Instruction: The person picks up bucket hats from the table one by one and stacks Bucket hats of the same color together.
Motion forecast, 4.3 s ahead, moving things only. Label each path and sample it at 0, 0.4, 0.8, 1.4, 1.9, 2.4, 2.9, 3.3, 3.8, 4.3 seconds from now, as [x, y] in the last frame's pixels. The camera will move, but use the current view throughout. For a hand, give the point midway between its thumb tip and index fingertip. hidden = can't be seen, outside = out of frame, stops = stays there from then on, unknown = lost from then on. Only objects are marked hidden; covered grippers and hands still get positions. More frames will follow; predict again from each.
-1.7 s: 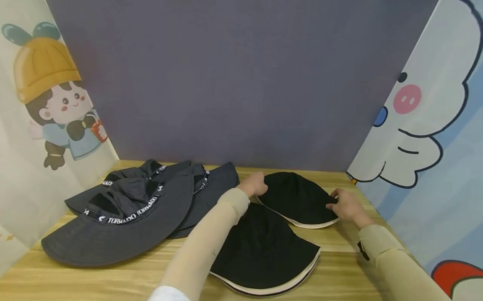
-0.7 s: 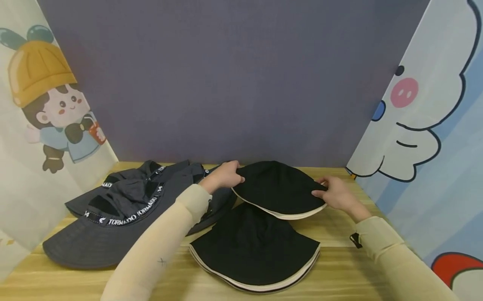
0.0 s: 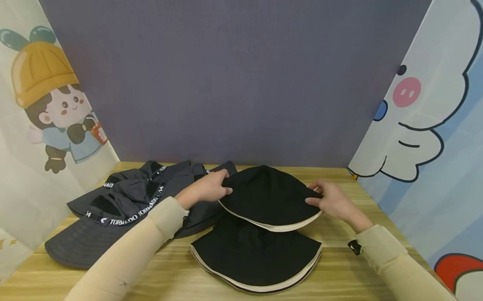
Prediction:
black bucket hat with cream trim: [270, 197] [265, 205] [261, 218] [261, 235] [256, 238] stops
black bucket hat with cream trim: [256, 253] [256, 253] [256, 253] [256, 253] [256, 253] [256, 253] [256, 253] [253, 284] [253, 285] [254, 288]
left hand: [233, 184] [227, 192] [218, 208] [215, 226] [213, 235] [213, 234] [226, 228] [239, 251] [239, 254] [240, 256]
right hand: [310, 195] [306, 202] [303, 215] [305, 231] [300, 241] [298, 243] [293, 236] [280, 250] [277, 253] [276, 256]

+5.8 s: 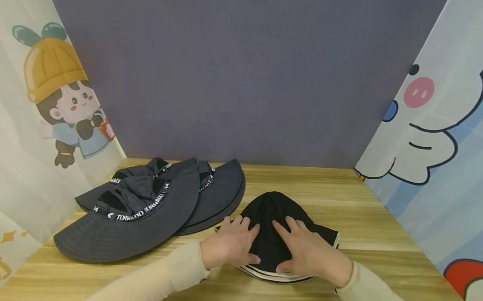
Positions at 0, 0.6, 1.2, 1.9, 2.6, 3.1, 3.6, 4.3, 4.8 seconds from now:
black bucket hat with cream trim: [272, 232] [277, 228] [283, 225] [288, 220] [296, 213] [304, 208] [312, 201] [323, 197] [324, 195]
black bucket hat with cream trim: [272, 279] [276, 273] [280, 268] [285, 260] [292, 251] [300, 242] [308, 234] [319, 227] [321, 225]
left hand: [263, 247] [248, 232] [211, 206] [166, 186] [123, 195] [109, 198] [105, 210] [105, 212] unknown
right hand: [276, 248] [280, 242] [286, 238] [290, 233] [298, 226] [306, 218] [315, 212] [326, 207] [329, 205]

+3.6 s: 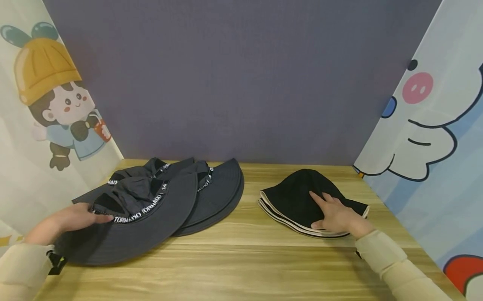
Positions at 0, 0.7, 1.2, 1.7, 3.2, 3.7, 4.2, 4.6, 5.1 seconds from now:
black bucket hat with cream trim: [311, 200] [322, 195] stops
black bucket hat with cream trim: [308, 232] [318, 225] [320, 223] hidden hidden hidden hidden hidden hidden
gray wide-brim hat with lettered band: [130, 217] [130, 217] [135, 217] [140, 216] [181, 225] [186, 228] [201, 233] [221, 239] [237, 243]
right hand: [314, 211] [325, 205] [328, 203] [327, 200] [245, 197] [235, 213] [248, 218] [268, 222] [286, 227]

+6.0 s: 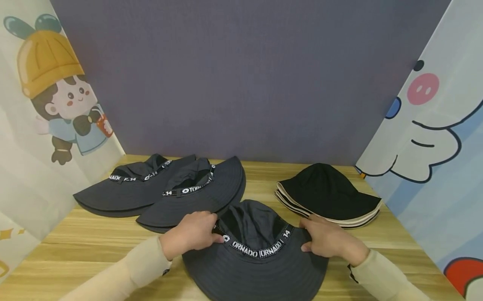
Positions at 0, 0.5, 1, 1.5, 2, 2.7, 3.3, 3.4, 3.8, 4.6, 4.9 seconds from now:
left hand: [221, 236] [221, 238] [222, 238] [219, 233] [204, 211] [172, 196] [168, 198] [168, 198] [168, 196] [170, 176] [172, 175]
right hand: [304, 242] [307, 242] [294, 247] [295, 247] [295, 247] [295, 248] [295, 248] [295, 248] [294, 247] [293, 245] [286, 227]

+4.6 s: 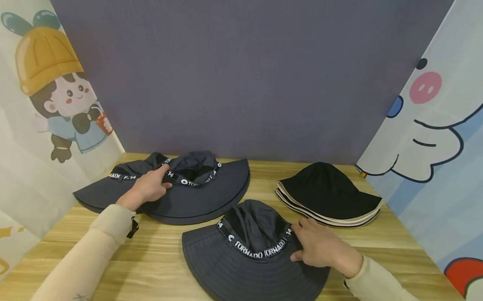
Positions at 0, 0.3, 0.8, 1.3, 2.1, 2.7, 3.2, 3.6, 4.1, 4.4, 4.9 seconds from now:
gray wide-brim hat with lettered band: [198, 186] [201, 183] [209, 180] [212, 179] [217, 177] [216, 167] [220, 169] [229, 180] [242, 191] [249, 198] [256, 220]
left hand: [170, 175] [172, 174] [179, 170] [181, 171] [184, 169] [180, 153] [185, 149] [194, 157] [208, 169] [214, 171] [218, 191]
right hand: [294, 245] [287, 227] [274, 183] [274, 165] [266, 156] [269, 147] [277, 148] [288, 159] [303, 172] [310, 178] [322, 201]

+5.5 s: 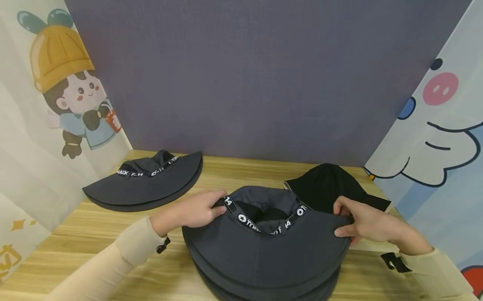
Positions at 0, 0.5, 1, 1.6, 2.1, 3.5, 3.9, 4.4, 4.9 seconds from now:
gray wide-brim hat with lettered band: [265, 298] hidden hidden [259, 300] [250, 292] [249, 285] stops
gray wide-brim hat with lettered band: [266, 239] [264, 247] [263, 248] [260, 247] [249, 235] [248, 229] stops
left hand: [228, 210] [227, 220] [231, 227] [229, 228] [219, 218] [222, 214] [221, 213] [220, 207] [202, 198]
right hand: [339, 226] [329, 238] [306, 246] [301, 246] [289, 234] [289, 228] [285, 231] stops

